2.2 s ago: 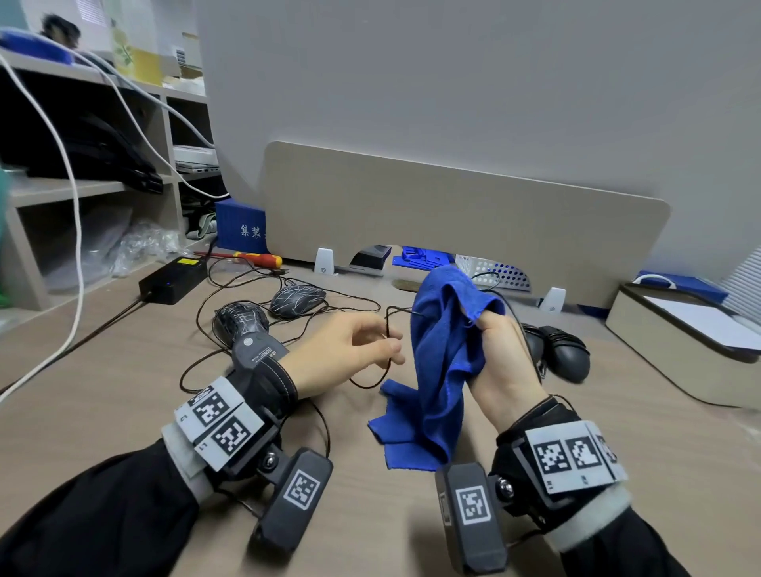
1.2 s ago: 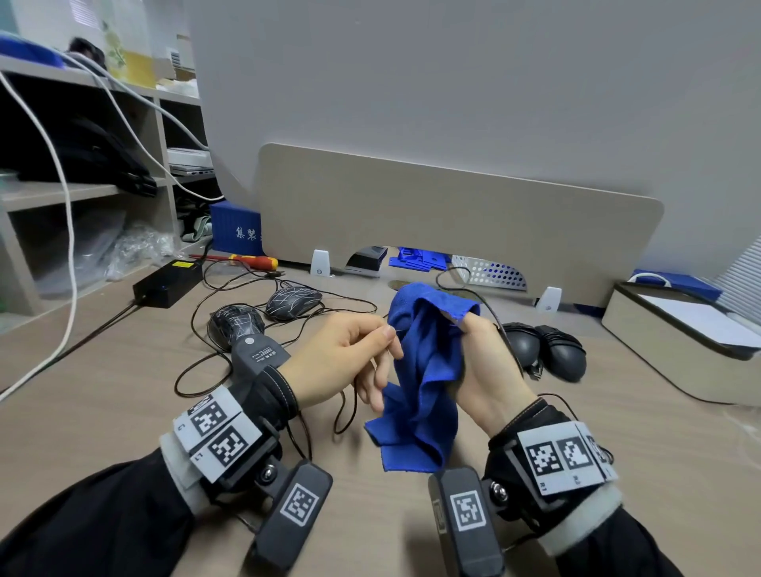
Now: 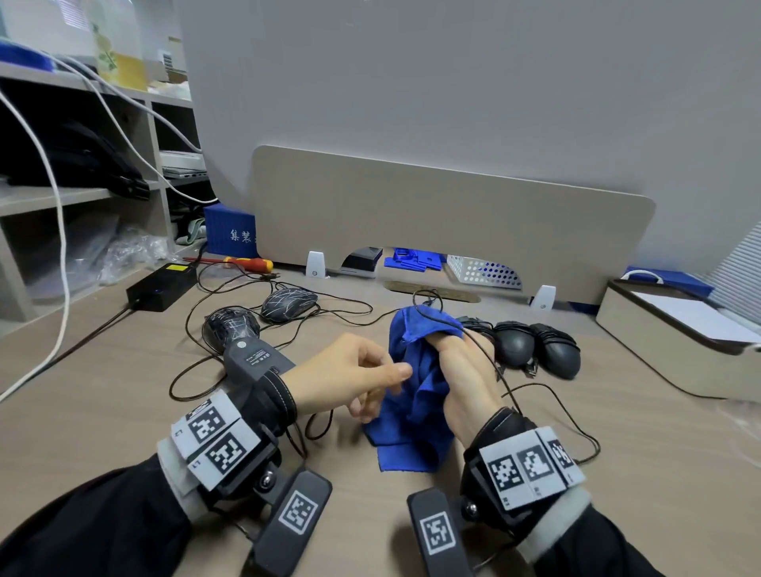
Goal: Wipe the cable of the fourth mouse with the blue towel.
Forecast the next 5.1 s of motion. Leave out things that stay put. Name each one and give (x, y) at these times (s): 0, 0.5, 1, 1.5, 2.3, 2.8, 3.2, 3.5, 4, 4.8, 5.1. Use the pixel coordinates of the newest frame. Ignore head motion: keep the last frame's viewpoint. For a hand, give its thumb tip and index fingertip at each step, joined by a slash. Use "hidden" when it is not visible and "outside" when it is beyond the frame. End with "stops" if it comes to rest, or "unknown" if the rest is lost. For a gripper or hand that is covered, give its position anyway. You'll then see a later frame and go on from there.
blue towel: (416, 387) (444, 381) (436, 382) (428, 370) (440, 375) (441, 374) (427, 388) (457, 387) (445, 377) (447, 379) (432, 380)
black mouse cable: (402, 366) (403, 341) (409, 350) (394, 370) (406, 341) (402, 335) (410, 355) (413, 339) (403, 369) (391, 319) (401, 351)
left hand: (411, 367)/(393, 393) (375, 366)/(377, 381) (389, 358)/(389, 380) (398, 359)/(402, 384) (385, 348)/(381, 370) (375, 361)/(392, 356) (414, 352)/(387, 382) (374, 320)/(359, 352) (402, 356)/(408, 366) (368, 337)/(378, 330) (399, 349)/(389, 369)
right hand: (423, 331)/(433, 341) (465, 315)/(475, 318) (456, 314)/(465, 320) (445, 305)/(431, 305) (465, 310)/(458, 304) (466, 302)/(459, 305) (455, 317)/(462, 324) (509, 311)/(525, 320) (476, 296)/(466, 306) (476, 300)/(486, 314) (435, 300)/(436, 327)

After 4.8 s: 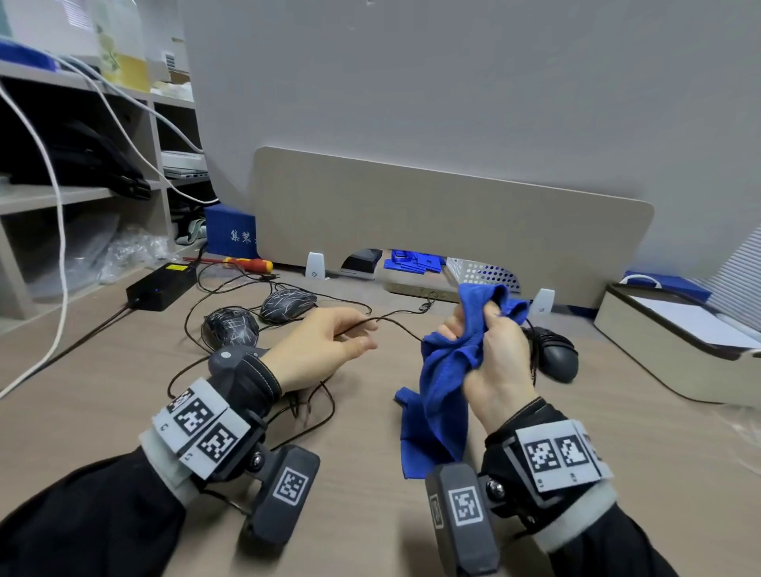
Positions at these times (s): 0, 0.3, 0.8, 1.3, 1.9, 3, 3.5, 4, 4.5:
blue towel: (445, 381) (430, 382) (455, 381) (429, 377) (411, 394) (445, 377) (438, 388) (461, 381) (440, 373)
black mouse cable: (390, 321) (400, 353) (399, 333) (384, 415) (315, 434) (406, 377) (405, 352) (413, 339) (379, 386)
left hand: (367, 338)/(377, 332) (398, 351)/(387, 370) (359, 320)/(358, 340) (409, 383)/(419, 361) (412, 372)/(396, 354) (403, 366)/(410, 361) (403, 336)/(387, 363) (385, 321)/(374, 348) (392, 333)/(400, 330)
right hand: (475, 302)/(485, 316) (434, 302)/(435, 329) (494, 298)/(501, 309) (444, 297)/(443, 325) (469, 294)/(454, 302) (470, 300)/(471, 311) (466, 310)/(470, 330) (507, 307)/(508, 319) (453, 304)/(438, 306)

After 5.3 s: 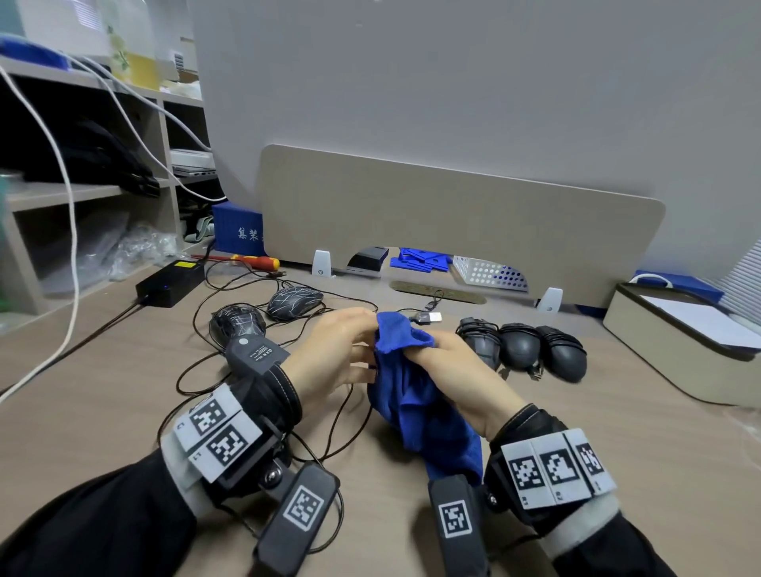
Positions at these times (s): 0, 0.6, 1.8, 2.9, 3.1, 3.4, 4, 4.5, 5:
blue towel: (420, 399) (439, 379) (423, 400) (423, 409) (433, 411) (422, 405) (421, 398) (430, 410) (427, 401)
black mouse cable: (357, 419) (372, 366) (360, 382) (360, 386) (364, 388) (354, 386) (350, 381) (352, 396) (349, 396)
left hand: (390, 327)/(393, 334) (382, 317)/(388, 334) (373, 322)/(376, 336) (378, 323)/(380, 338) (387, 326)/(390, 342) (370, 312)/(372, 328) (359, 303)/(364, 317) (388, 323)/(388, 353) (383, 323)/(387, 343)
right hand: (394, 345)/(385, 361) (465, 313)/(449, 307) (400, 341)/(395, 348) (393, 339)/(390, 364) (406, 319)/(413, 362) (391, 338)/(382, 348) (426, 302)/(391, 338) (397, 354)/(387, 325) (416, 321)/(396, 316)

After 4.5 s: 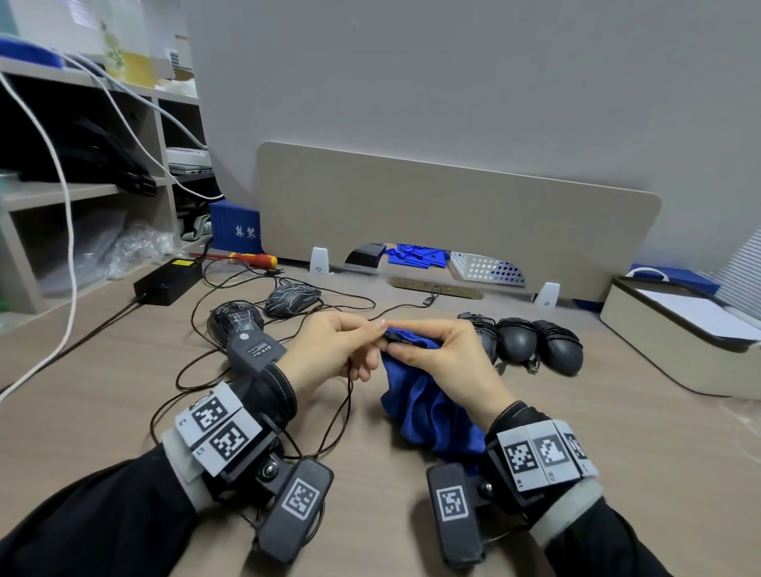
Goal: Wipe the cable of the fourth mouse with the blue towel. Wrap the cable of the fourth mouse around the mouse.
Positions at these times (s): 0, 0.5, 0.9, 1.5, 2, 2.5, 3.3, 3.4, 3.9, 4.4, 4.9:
blue towel: (426, 402) (423, 393) (425, 387) (441, 404) (432, 407) stops
dark grey wired mouse: (253, 351) (253, 351) (253, 351) (253, 351) (253, 351) (253, 351) (350, 287) (352, 288) (342, 303) (330, 292) (356, 344)
black mouse cable: (350, 390) (346, 390) (349, 388) (348, 392) (348, 392) (345, 424) (380, 373) (387, 364) (371, 385) (370, 370) (398, 395)
left hand: (384, 318)/(385, 347) (380, 318)/(384, 338) (375, 313)/(381, 342) (378, 318)/(382, 343) (365, 322)/(379, 336) (275, 331)/(312, 323) (369, 328)/(343, 290) (371, 315)/(348, 293) (348, 302)/(349, 299) (332, 292)/(328, 279) (357, 345)/(379, 322)
right hand: (393, 348)/(383, 320) (413, 315)/(392, 311) (425, 310)/(413, 303) (423, 333)/(418, 334) (451, 343)/(442, 338) (413, 333)/(406, 340) (389, 293)/(383, 310) (410, 272)/(399, 288) (359, 326)/(350, 347) (369, 335)/(365, 350) (386, 340)/(390, 355)

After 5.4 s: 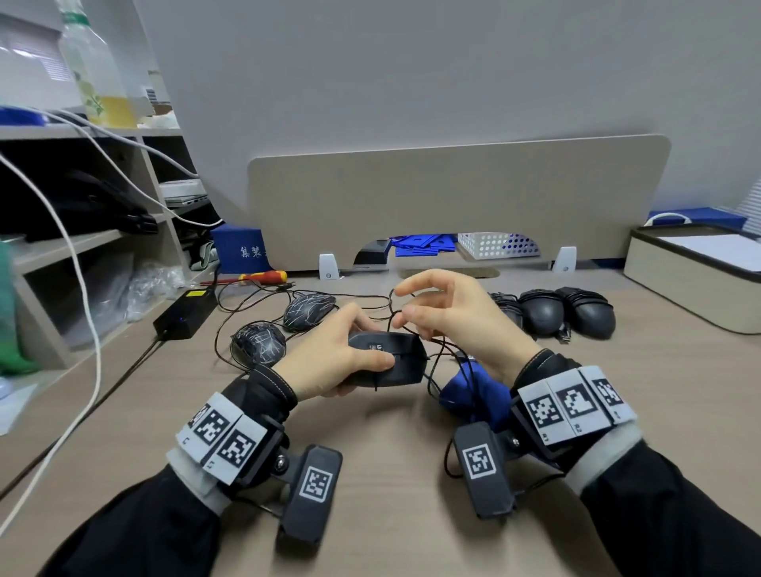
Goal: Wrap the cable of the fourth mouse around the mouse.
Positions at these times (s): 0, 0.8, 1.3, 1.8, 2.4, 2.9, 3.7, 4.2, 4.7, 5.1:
dark grey wired mouse: (386, 358) (335, 305) (354, 299) (391, 349) (393, 358) (339, 308) (393, 374) (365, 337) (367, 312) (399, 372)
black mouse cable: (438, 355) (399, 375) (398, 365) (421, 378) (428, 380) (363, 318) (404, 355) (380, 334) (377, 327) (402, 365)
left hand: (394, 354)/(376, 335) (332, 299)/(329, 302) (349, 297)/(370, 288) (392, 341)/(401, 324) (403, 360)/(384, 338) (341, 298)/(339, 305) (402, 367)/(384, 365) (376, 326)/(367, 337) (366, 307)/(369, 322) (396, 367)/(390, 369)
right hand: (407, 311)/(399, 298) (398, 329)/(392, 346) (399, 331)/(391, 352) (413, 328)/(411, 339) (400, 315)/(401, 323) (385, 327)/(376, 352) (389, 319)/(414, 336) (388, 327)/(397, 347) (392, 355)/(385, 379) (406, 338)/(428, 349)

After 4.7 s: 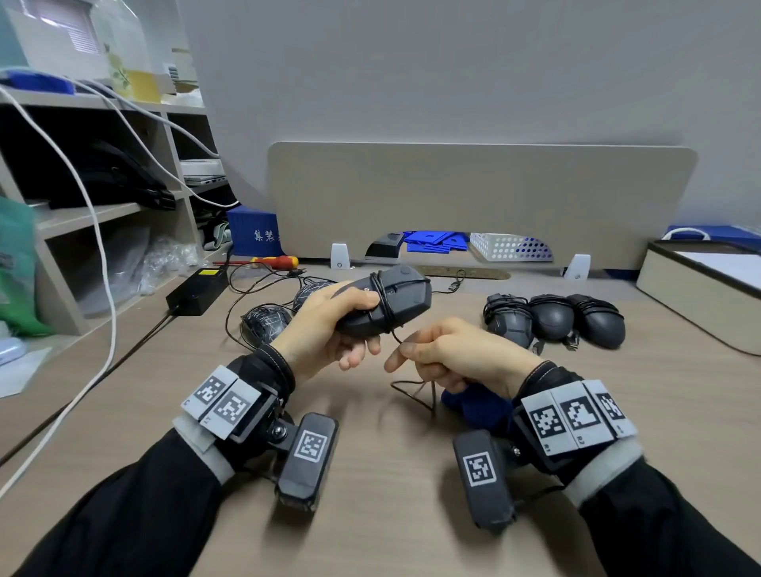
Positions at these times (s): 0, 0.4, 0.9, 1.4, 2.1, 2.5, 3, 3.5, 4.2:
dark grey wired mouse: (383, 301) (409, 362) (386, 333) (371, 298) (404, 374) (367, 319) (372, 296) (398, 374) (379, 303)
black mouse cable: (389, 318) (410, 357) (392, 332) (377, 317) (406, 366) (375, 321) (363, 308) (398, 357) (384, 304)
left hand: (380, 297)/(381, 312) (405, 358)/(399, 360) (385, 329)/(373, 342) (364, 288)/(368, 314) (401, 375)/(380, 386) (366, 311)/(367, 335) (364, 295)/(386, 324) (394, 370)/(373, 388) (375, 297)/(383, 322)
right hand: (401, 346)/(392, 370) (416, 331)/(438, 343) (403, 305)/(409, 329) (391, 348)/(380, 374) (399, 327)/(412, 343) (393, 334)/(399, 345) (389, 342)/(405, 372) (395, 300)/(409, 323) (401, 302)/(405, 328)

